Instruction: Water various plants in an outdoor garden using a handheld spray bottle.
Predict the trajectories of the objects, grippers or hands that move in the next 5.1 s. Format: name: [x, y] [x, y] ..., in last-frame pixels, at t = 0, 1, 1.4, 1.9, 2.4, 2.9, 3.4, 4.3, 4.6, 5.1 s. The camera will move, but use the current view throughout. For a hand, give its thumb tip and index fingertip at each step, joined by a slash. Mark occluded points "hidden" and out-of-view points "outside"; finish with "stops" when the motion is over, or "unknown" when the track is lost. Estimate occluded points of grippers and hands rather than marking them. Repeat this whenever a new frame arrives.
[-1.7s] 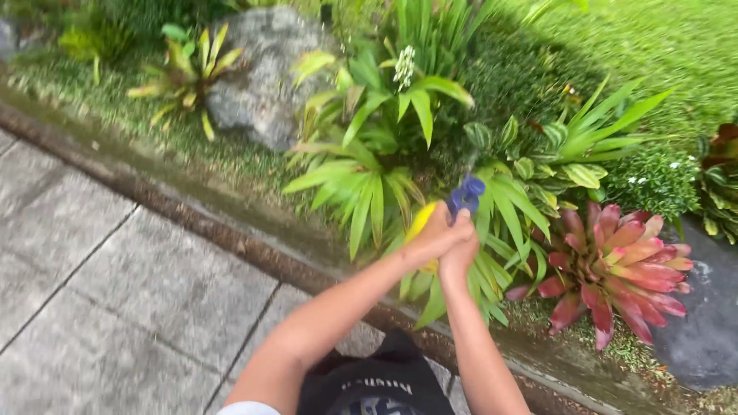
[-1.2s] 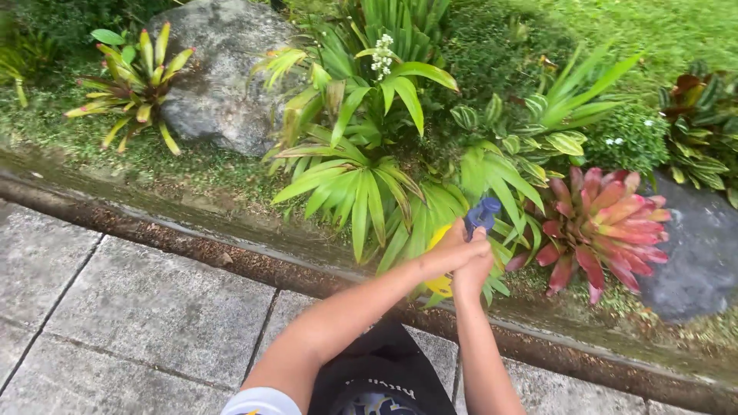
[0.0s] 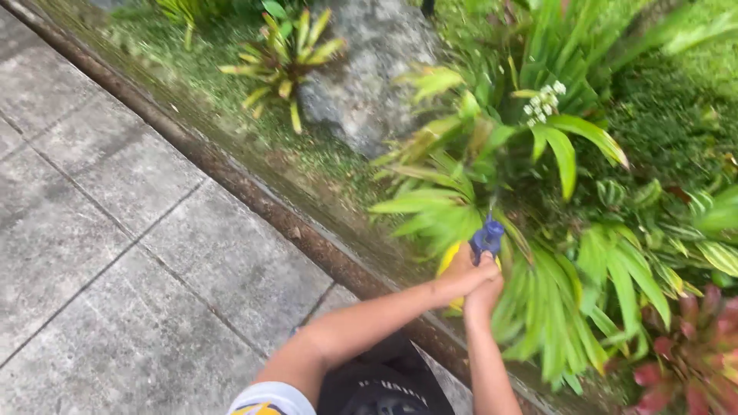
yellow spray bottle with blue pump top: [473, 255] [285, 157] [287, 105] [201, 66] [183, 62] [240, 59] [241, 58] [243, 58] [262, 80] [324, 159]
left hand: [493, 267]/[483, 250] [305, 161]/[298, 149] [296, 109]/[293, 102] [209, 48]/[209, 63] [194, 43]/[193, 52] [241, 57]/[241, 64] [245, 48]/[246, 51] [239, 53]/[246, 60] [257, 80]/[259, 85] [325, 171]/[329, 168]
right hand: [488, 257]/[473, 261] [304, 153]/[295, 167] [295, 102]/[288, 119] [218, 59]/[221, 78] [204, 56]/[203, 72] [246, 60]/[243, 75] [256, 60]/[251, 75] [251, 64]/[244, 76] [265, 85]/[259, 95] [332, 176]/[326, 180]

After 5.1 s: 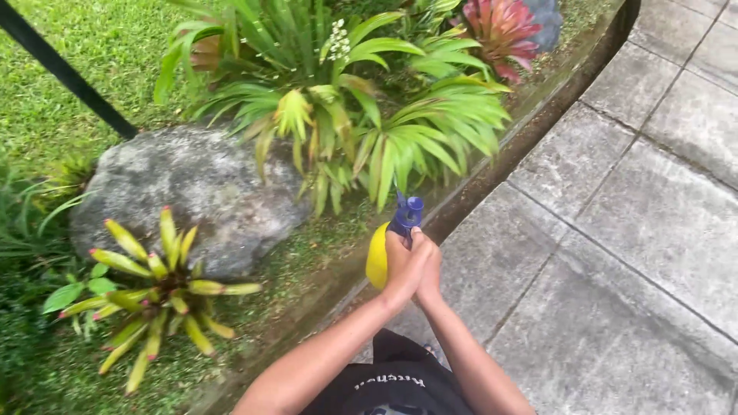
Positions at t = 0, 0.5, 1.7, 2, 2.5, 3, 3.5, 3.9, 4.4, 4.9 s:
yellow spray bottle with blue pump top: [392, 237] [490, 186] [570, 85] [589, 64] [602, 22] [599, 10] outside outside outside outside
left hand: [420, 231]/[410, 230] [521, 181]/[503, 187] [602, 71]/[586, 78] [622, 39]/[606, 49] [635, 1]/[620, 11] outside outside outside outside outside
right hand: [417, 230]/[408, 243] [511, 180]/[498, 198] [582, 85]/[580, 96] [602, 54]/[599, 70] [613, 17]/[610, 35] [598, 9]/[595, 27] outside/[603, 7] outside/[579, 2] outside outside

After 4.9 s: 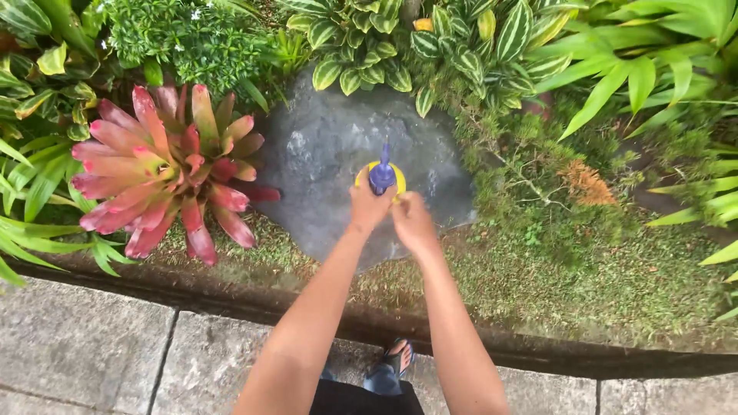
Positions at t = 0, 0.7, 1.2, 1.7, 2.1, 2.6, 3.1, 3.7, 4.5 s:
yellow spray bottle with blue pump top: [381, 180] [377, 194] [380, 191] [397, 190] [389, 201] [396, 194] [386, 205] [396, 223] [405, 221]
left hand: [393, 188]/[366, 166] [405, 199]/[378, 180] [420, 200]/[385, 171] [423, 205]/[389, 183] [423, 209]/[391, 185] [419, 206]/[394, 190] [418, 209]/[385, 189] [430, 228]/[399, 209] [440, 231]/[406, 206]
right hand: [389, 200]/[388, 195] [399, 154]/[399, 177] [396, 161]/[396, 181] [410, 159]/[408, 184] [400, 169]/[401, 191] [406, 163]/[404, 188] [401, 161]/[402, 184] [415, 181]/[422, 204] [432, 187]/[434, 204]

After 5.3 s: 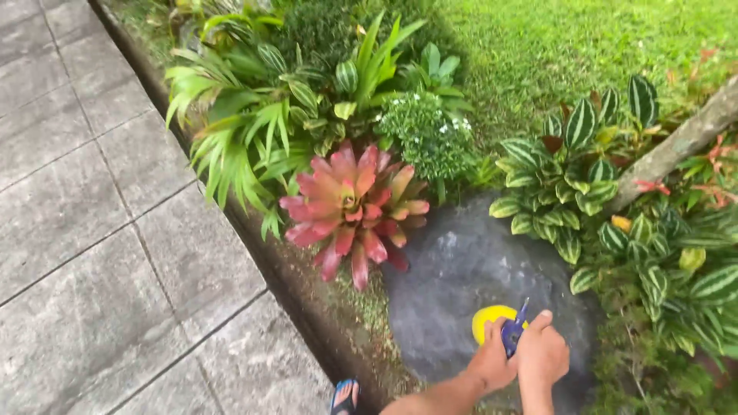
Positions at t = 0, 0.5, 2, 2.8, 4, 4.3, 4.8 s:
yellow spray bottle with blue pump top: [499, 327] [493, 320] [475, 284] [528, 296] [452, 316] [454, 359] [484, 385]
left hand: [522, 351]/[502, 311] [519, 349]/[498, 309] [492, 324]/[482, 282] [527, 334]/[515, 299] [453, 321]/[458, 333] [479, 364]/[470, 360] [520, 406]/[503, 392]
right hand: [543, 309]/[532, 333] [525, 296]/[517, 317] [492, 272]/[478, 293] [518, 303]/[505, 319] [473, 320]/[453, 324] [471, 360]/[453, 362] [506, 385]/[485, 388]

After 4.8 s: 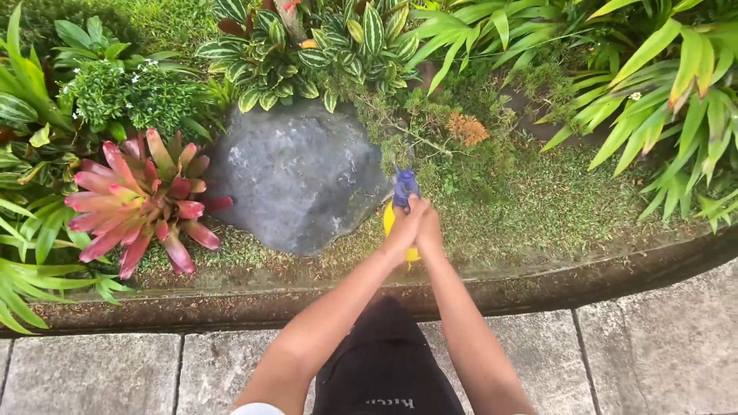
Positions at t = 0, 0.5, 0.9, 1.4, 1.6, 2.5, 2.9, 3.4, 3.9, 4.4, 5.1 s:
yellow spray bottle with blue pump top: [402, 212] [423, 258] [435, 279] [493, 272] [509, 269] [468, 197] [500, 199] [638, 227] [577, 179] [558, 232] outside
left hand: [425, 200]/[416, 204] [443, 238]/[439, 241] [471, 273]/[453, 258] [528, 274]/[511, 262] [546, 278]/[527, 269] [502, 202]/[487, 202] [529, 205]/[515, 199] [664, 255]/[637, 242] [614, 198]/[589, 192] [589, 215]/[565, 219] outside
right hand: [414, 198]/[407, 214] [435, 236]/[425, 247] [460, 266]/[447, 276] [519, 260]/[500, 268] [540, 260]/[517, 270] [492, 189]/[479, 203] [524, 189]/[506, 203] [656, 234]/[628, 241] [604, 178]/[580, 193] [574, 208]/[560, 226] outside

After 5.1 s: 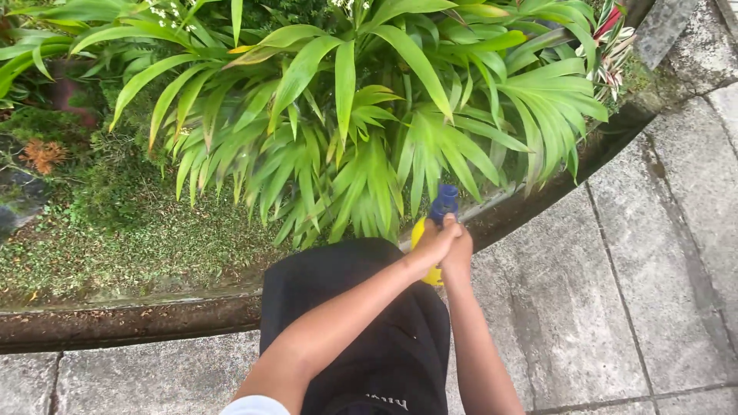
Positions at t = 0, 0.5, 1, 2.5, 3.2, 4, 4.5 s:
yellow spray bottle with blue pump top: [434, 232] [392, 257] [384, 289] [492, 158] [471, 124] [536, 97] [541, 114]
left hand: [454, 225]/[443, 223] [410, 243]/[402, 244] [394, 261]/[391, 263] [525, 152]/[502, 157] [503, 99]/[478, 112] [604, 75]/[567, 86] [596, 91]/[567, 105]
right hand: [449, 216]/[439, 230] [400, 238]/[395, 251] [386, 260]/[381, 274] [515, 141]/[500, 162] [487, 96]/[477, 116] [545, 100]/[549, 100] [543, 123]/[543, 117]

